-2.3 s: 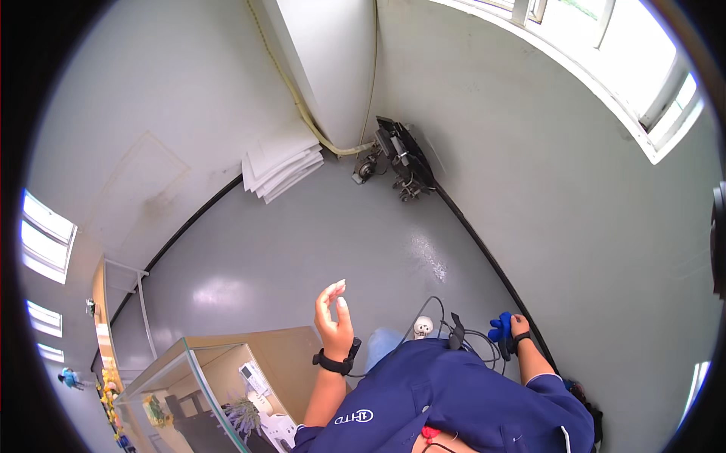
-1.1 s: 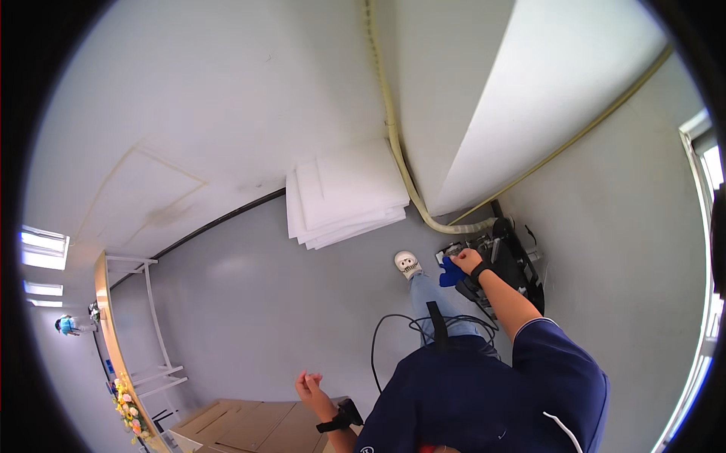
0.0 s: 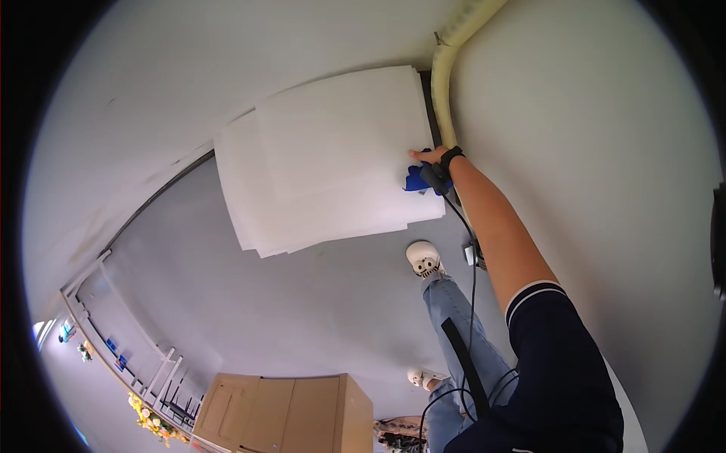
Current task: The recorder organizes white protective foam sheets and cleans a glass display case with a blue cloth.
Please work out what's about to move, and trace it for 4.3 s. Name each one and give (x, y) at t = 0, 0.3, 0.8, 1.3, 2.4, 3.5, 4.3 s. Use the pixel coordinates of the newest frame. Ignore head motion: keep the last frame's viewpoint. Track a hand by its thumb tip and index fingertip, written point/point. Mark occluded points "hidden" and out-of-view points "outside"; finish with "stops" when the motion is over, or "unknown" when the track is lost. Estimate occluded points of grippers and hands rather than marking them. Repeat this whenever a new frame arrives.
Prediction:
blue cloth: (417, 179) (414, 203) (417, 410) outside outside hidden outside
small white foam sheet: (346, 153) (343, 155) (273, 378) outside outside outside outside
left hand: (415, 445)/(417, 441) (417, 447)/(419, 441) (411, 438)/(409, 432) outside outside outside outside
right hand: (411, 152)/(433, 155) (412, 179)/(431, 168) (408, 405)/(403, 405) outside outside outside outside

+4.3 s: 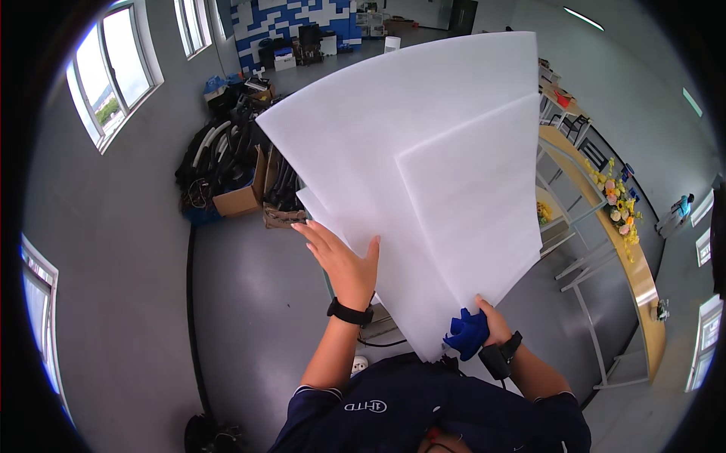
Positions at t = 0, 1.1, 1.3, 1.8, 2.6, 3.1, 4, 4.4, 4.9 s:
blue cloth: (466, 333) (478, 326) (478, 323) (444, 346) (486, 345) (480, 336) (422, 325) (420, 313) (420, 315)
large white foam sheet: hidden (300, 224) (299, 222) hidden hidden (479, 218) (401, 220) (394, 212) (389, 213)
large white foam sheet: (318, 210) hidden hidden hidden hidden hidden (273, 318) (306, 348) (309, 341)
large white foam sheet: (374, 125) (347, 215) (337, 210) (351, 178) (421, 172) (407, 174) (145, 364) (173, 366) (178, 368)
small white foam sheet: (476, 204) (439, 228) (438, 227) (406, 249) (408, 263) (375, 255) (208, 343) (237, 356) (244, 354)
left hand: (374, 238)/(312, 223) (361, 259)/(348, 236) (363, 255)/(349, 239) (370, 252)/(347, 236) (350, 249)/(331, 241) (304, 252)/(291, 242) (193, 377)/(193, 385) (220, 376)/(214, 380) (225, 378)/(219, 382)
right hand: (480, 296)/(467, 302) (472, 322)/(480, 298) (476, 314)/(476, 301) (442, 338)/(447, 332) (509, 307)/(490, 306) (482, 309)/(472, 307) (438, 284)/(430, 285) (429, 274)/(425, 275) (426, 275)/(423, 277)

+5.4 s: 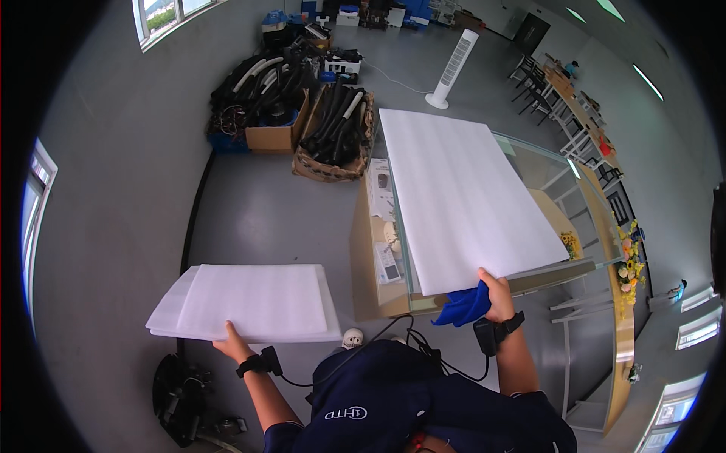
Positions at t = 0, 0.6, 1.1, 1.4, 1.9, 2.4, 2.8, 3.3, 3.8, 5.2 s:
blue cloth: (463, 306) (463, 305) (463, 324) (461, 331) (516, 301) (513, 300) (512, 301) (519, 320) (529, 348) (566, 354)
large white foam sheet: (461, 200) (457, 201) (456, 199) (456, 198) (458, 203) (460, 203) (459, 203) (579, 210) stops
large white foam sheet: hidden hidden hidden hidden (163, 287) (162, 278) (159, 270) (119, 213) (180, 32) (596, 224)
small white foam sheet: (256, 299) (256, 298) (258, 296) (256, 293) (253, 291) (252, 286) (251, 282) (230, 241) (240, 176) (530, 250)
left hand: (228, 322)/(217, 323) (229, 318)/(219, 320) (229, 316)/(219, 317) (229, 312)/(219, 313) (228, 309)/(215, 313) (226, 304)/(213, 308) (225, 300)/(211, 304) (203, 278)/(188, 280) (220, 266)/(190, 261) (498, 258)/(484, 234)
right hand: (481, 269)/(476, 273) (486, 270)/(475, 276) (485, 282)/(472, 294) (479, 293)/(466, 300) (529, 274)/(540, 260) (527, 275)/(537, 267) (526, 277)/(536, 269) (546, 300)/(558, 293) (558, 335)/(572, 327) (587, 342)/(589, 335)

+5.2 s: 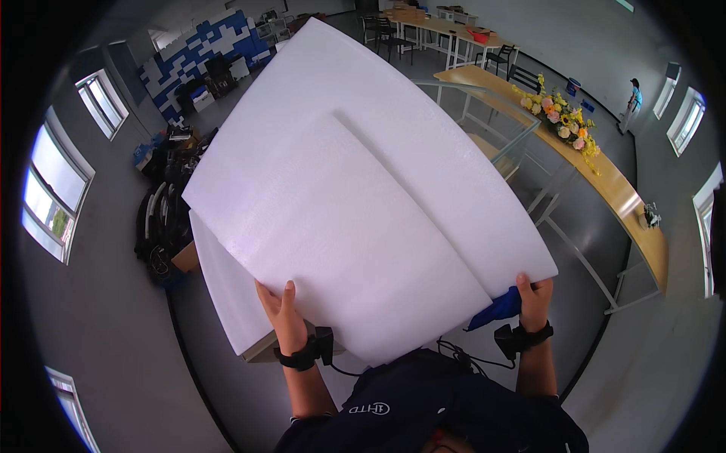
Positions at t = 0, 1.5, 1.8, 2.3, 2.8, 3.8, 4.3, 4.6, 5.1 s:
blue cloth: (497, 308) (486, 206) (475, 200) (467, 200) (472, 207) (480, 214) (482, 226) (489, 229) (500, 239)
large white foam sheet: (397, 142) (389, 161) (379, 159) (372, 164) (371, 166) (374, 166) (411, 96) stops
large white foam sheet: hidden (188, 236) (174, 248) (169, 267) (193, 272) (200, 258) (204, 225) (290, 112) (403, 120)
small white foam sheet: (340, 238) (229, 323) (214, 340) (214, 346) (226, 344) (229, 333) (230, 310) (291, 230) (377, 206)
left hand: (286, 284)/(270, 267) (225, 388)/(204, 387) (215, 407)/(210, 403) (224, 411)/(214, 411) (226, 408)/(220, 405) (216, 399)/(216, 394) (224, 377)/(211, 376) (239, 319)/(233, 313) (319, 240)/(300, 235)
right hand: (520, 275)/(521, 262) (499, 170)/(494, 166) (484, 164)/(479, 159) (469, 162)/(466, 160) (465, 173)/(464, 168) (478, 176)/(489, 164) (478, 189)/(480, 176) (486, 195)/(480, 184) (496, 193)/(492, 206)

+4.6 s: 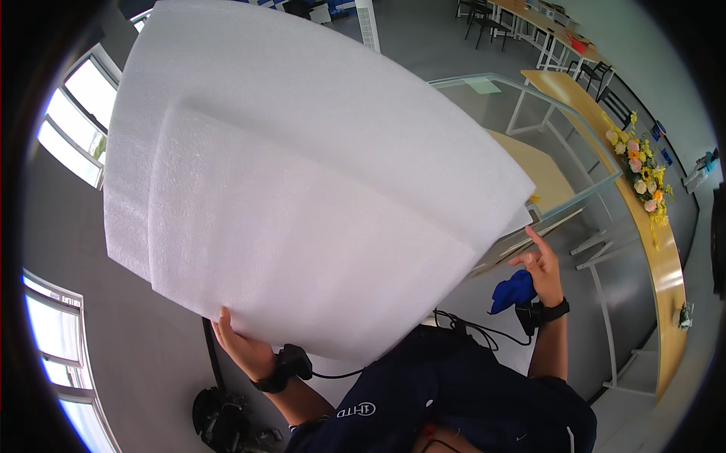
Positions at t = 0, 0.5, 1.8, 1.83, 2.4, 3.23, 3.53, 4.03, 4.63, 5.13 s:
blue cloth: (513, 291) (519, 306) (583, 232) (582, 229) (577, 220) (578, 222) (577, 223) (578, 220) (575, 222) (578, 227)
large white foam sheet: (266, 219) (266, 219) (266, 219) (266, 219) (266, 219) (257, 176) (240, 204) (224, 203) (235, 218) (240, 221)
large white foam sheet: (318, 96) (446, 135) (526, 163) (525, 162) (509, 157) stops
small white foam sheet: (295, 232) (397, 227) (378, 221) (379, 224) (375, 248) (331, 246) (339, 230) (343, 233) stops
left hand: (222, 314)/(220, 305) (319, 254)/(304, 239) (313, 264)/(312, 258) (314, 265)/(313, 260) (320, 293)/(319, 288) (268, 245)/(280, 247) (277, 240)/(282, 239) (281, 238)/(284, 232) stops
right hand: (525, 253)/(526, 233) (538, 253)/(528, 264) (598, 199)/(593, 195) (597, 197)/(592, 193) (587, 186)/(579, 182) (586, 188)/(579, 189) (585, 189)/(580, 190) (585, 188)/(580, 188) (586, 186)/(583, 195) (586, 192)/(589, 210)

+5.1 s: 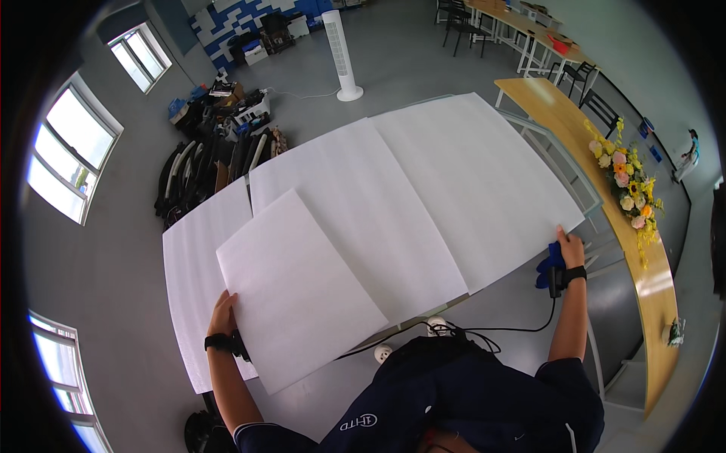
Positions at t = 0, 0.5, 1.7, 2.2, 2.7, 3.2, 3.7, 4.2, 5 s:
blue cloth: (549, 265) (506, 312) (601, 235) (618, 228) (603, 214) (602, 213) (595, 209) (596, 220) (581, 283)
small white foam sheet: (295, 288) (304, 289) (559, 157) (572, 172) (558, 167) (558, 169) (552, 166) (553, 169) (563, 156)
left hand: (234, 295)/(240, 289) (235, 293)/(241, 287) (266, 306)/(243, 288) (251, 311)/(243, 294) (241, 321)/(231, 300) (247, 318)/(236, 302) (248, 321)/(236, 305) (249, 328)/(242, 311) (263, 327)/(246, 305)
right hand: (559, 227)/(563, 245) (507, 267)/(492, 260) (620, 202)/(615, 196) (627, 201)/(625, 195) (613, 193)/(612, 187) (610, 190)/(609, 184) (605, 187)/(602, 182) (601, 195)/(607, 191) (603, 270)/(602, 269)

